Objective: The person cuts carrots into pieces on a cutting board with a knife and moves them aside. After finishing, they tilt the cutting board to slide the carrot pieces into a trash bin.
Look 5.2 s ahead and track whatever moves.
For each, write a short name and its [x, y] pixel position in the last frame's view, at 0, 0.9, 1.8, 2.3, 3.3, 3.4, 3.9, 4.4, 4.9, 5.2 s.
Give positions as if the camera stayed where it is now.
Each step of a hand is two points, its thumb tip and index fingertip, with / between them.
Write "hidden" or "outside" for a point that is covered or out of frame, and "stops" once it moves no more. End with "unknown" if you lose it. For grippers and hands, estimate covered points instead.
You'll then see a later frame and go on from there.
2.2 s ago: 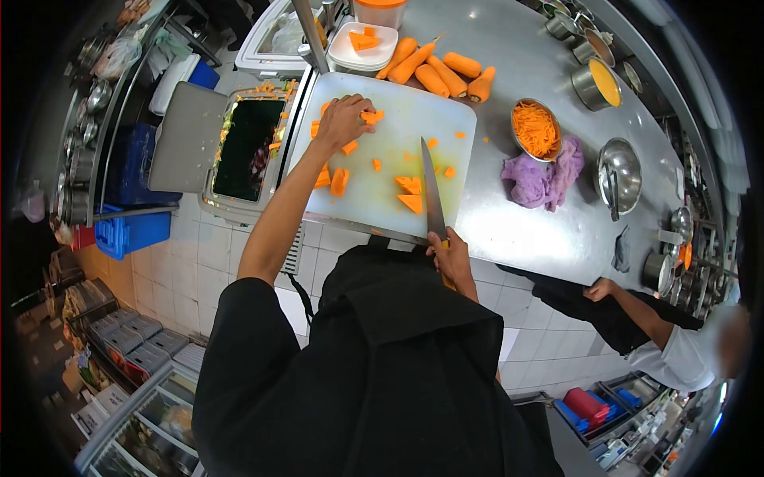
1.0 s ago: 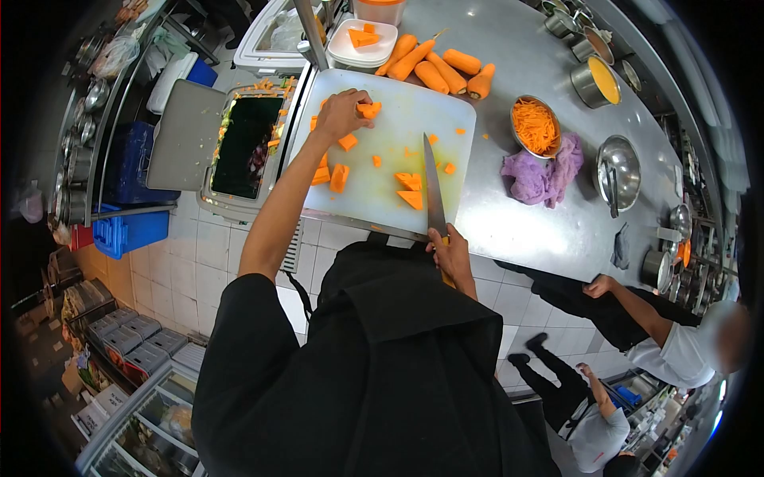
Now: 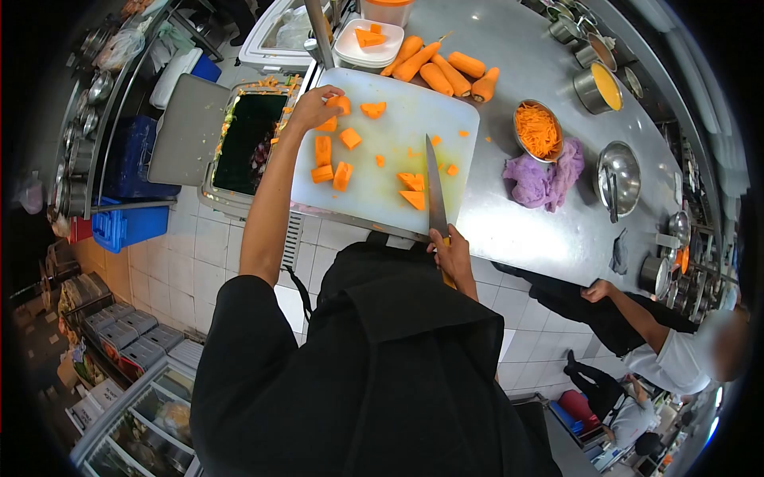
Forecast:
left hand: [342, 109]/[341, 91] [356, 131]/[350, 122] [407, 201]/[401, 187] [408, 201]/[402, 189] [407, 200]/[402, 188] [406, 200]/[401, 187] [406, 174]/[401, 164] [419, 208]/[407, 186] [418, 203]/[407, 191] [424, 213]/[417, 198]

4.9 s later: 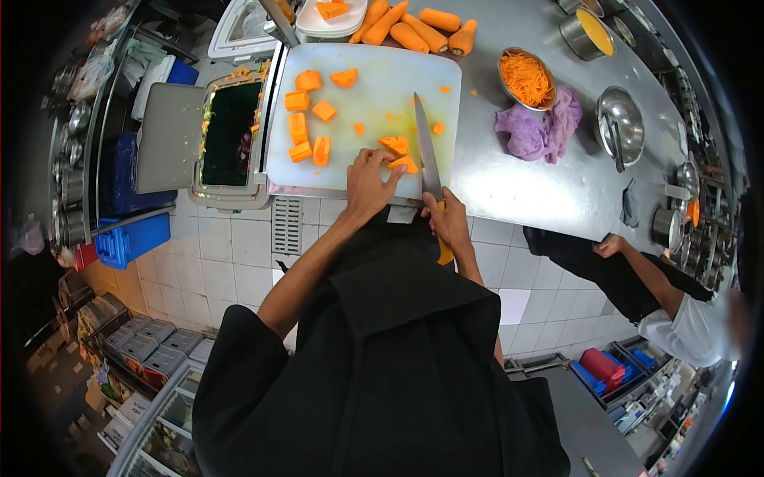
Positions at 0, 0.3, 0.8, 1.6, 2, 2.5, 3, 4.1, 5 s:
yellow-handled kitchen knife: [431, 178] [431, 179] [431, 179] [435, 199] [438, 199] [440, 199] [444, 196] [453, 200] [453, 189]
left hand: [405, 167]/[391, 156] [412, 176]/[403, 162] [415, 180]/[406, 163] [418, 175]/[420, 159] [421, 170]/[423, 155] [422, 169]/[422, 157] [418, 168]/[417, 158] [414, 161]/[410, 158] [420, 173]/[418, 160]
right hand: [424, 190]/[430, 197] [424, 190]/[431, 197] [426, 191]/[433, 196] [437, 229]/[446, 206] [441, 230]/[448, 209] [443, 228]/[449, 208] [448, 213]/[451, 197] [460, 220]/[457, 208] [450, 209]/[447, 224]

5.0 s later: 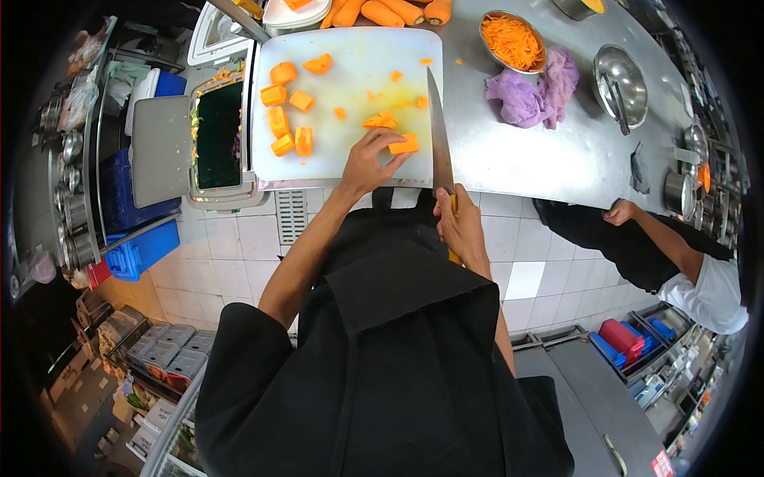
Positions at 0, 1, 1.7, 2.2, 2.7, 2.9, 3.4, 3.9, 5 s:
yellow-handled kitchen knife: [442, 165] [426, 158] [455, 168] [453, 169] [435, 187] [435, 183] [466, 192] [465, 189] [469, 172]
small bunch of carrot offcuts: [381, 120] [381, 120] [381, 120] [381, 120] [381, 120] [381, 120] [381, 120] [381, 120] [360, 122]
left hand: [406, 152]/[402, 138] [404, 155]/[397, 136] [400, 178]/[408, 142] [414, 166]/[402, 143] [410, 149]/[396, 149] [413, 147]/[399, 147] [409, 141]/[403, 137] [405, 148]/[390, 134] [365, 101]/[340, 108]
right hand: [440, 185]/[440, 201] [430, 187]/[437, 169] [451, 189]/[449, 198] [450, 187]/[446, 195] [434, 196]/[432, 205] [435, 195]/[429, 201] [465, 203]/[459, 207] [461, 201]/[459, 202] [469, 190]/[469, 195]

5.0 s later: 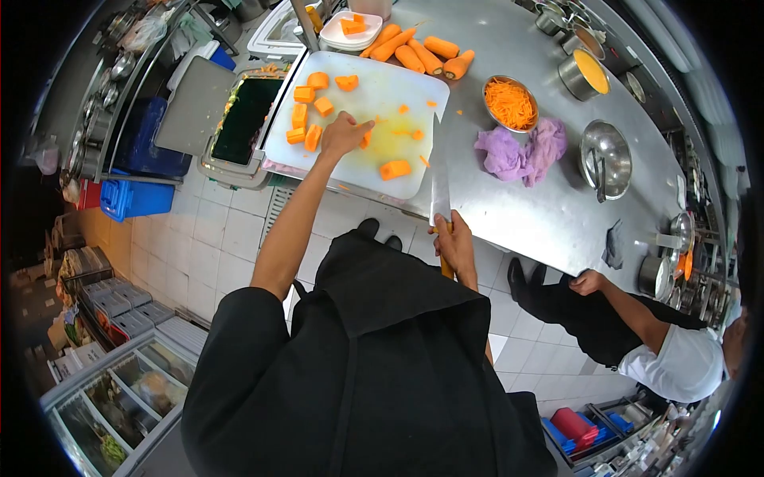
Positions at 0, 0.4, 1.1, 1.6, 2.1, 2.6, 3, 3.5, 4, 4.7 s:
yellow-handled kitchen knife: [441, 198] [440, 197] [439, 183] [412, 180] [401, 175] [405, 174] [405, 174] [402, 172] [401, 173] [414, 175]
triangular carrot wedge: [395, 169] [395, 169] [394, 168] [368, 152] stops
small bunch of carrot offcuts: [364, 140] [376, 124] stops
left hand: [373, 121]/[351, 124] [375, 116]/[358, 116] [394, 167]/[384, 146] [364, 154]/[356, 144] [358, 167]/[361, 141] unknown
right hand: [436, 212]/[436, 220] [436, 210]/[435, 216] [433, 195]/[431, 203] [405, 190]/[404, 201] [393, 181]/[394, 195] [396, 181]/[398, 191] [397, 180]/[398, 192] [394, 180]/[396, 191] [393, 178]/[396, 188] [405, 180]/[404, 185]

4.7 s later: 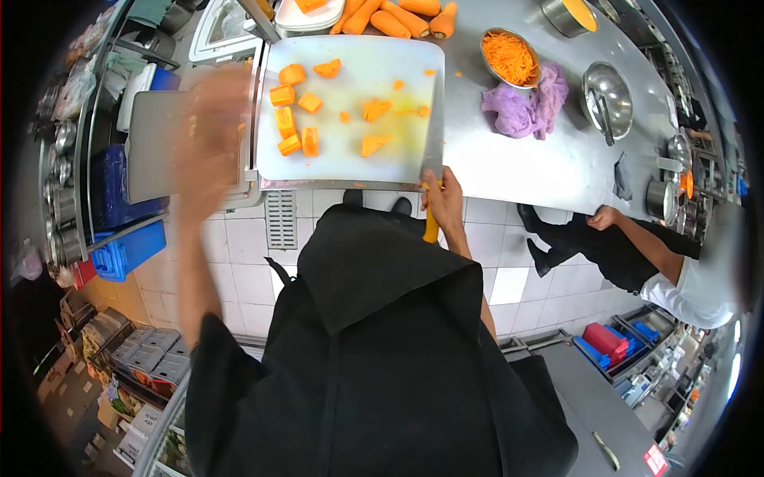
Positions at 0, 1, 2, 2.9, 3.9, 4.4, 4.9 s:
yellow-handled kitchen knife: [433, 157] [441, 180] [428, 187] [438, 185] [438, 183] [438, 183] [451, 158]
triangular carrot wedge: [374, 144] [400, 146] [403, 146] [381, 139] [365, 142] stops
left hand: [256, 144]/[275, 117] [401, 152]/[396, 130] [403, 155]/[401, 133] [388, 143]/[380, 121] [374, 151]/[362, 131] [373, 149]/[360, 130] [362, 148]/[350, 126]
right hand: [426, 167]/[424, 170] [444, 203]/[450, 195] [439, 214]/[442, 204] [441, 202]/[446, 199] [439, 203]/[445, 200] [439, 202]/[444, 200] [449, 179]/[457, 173]

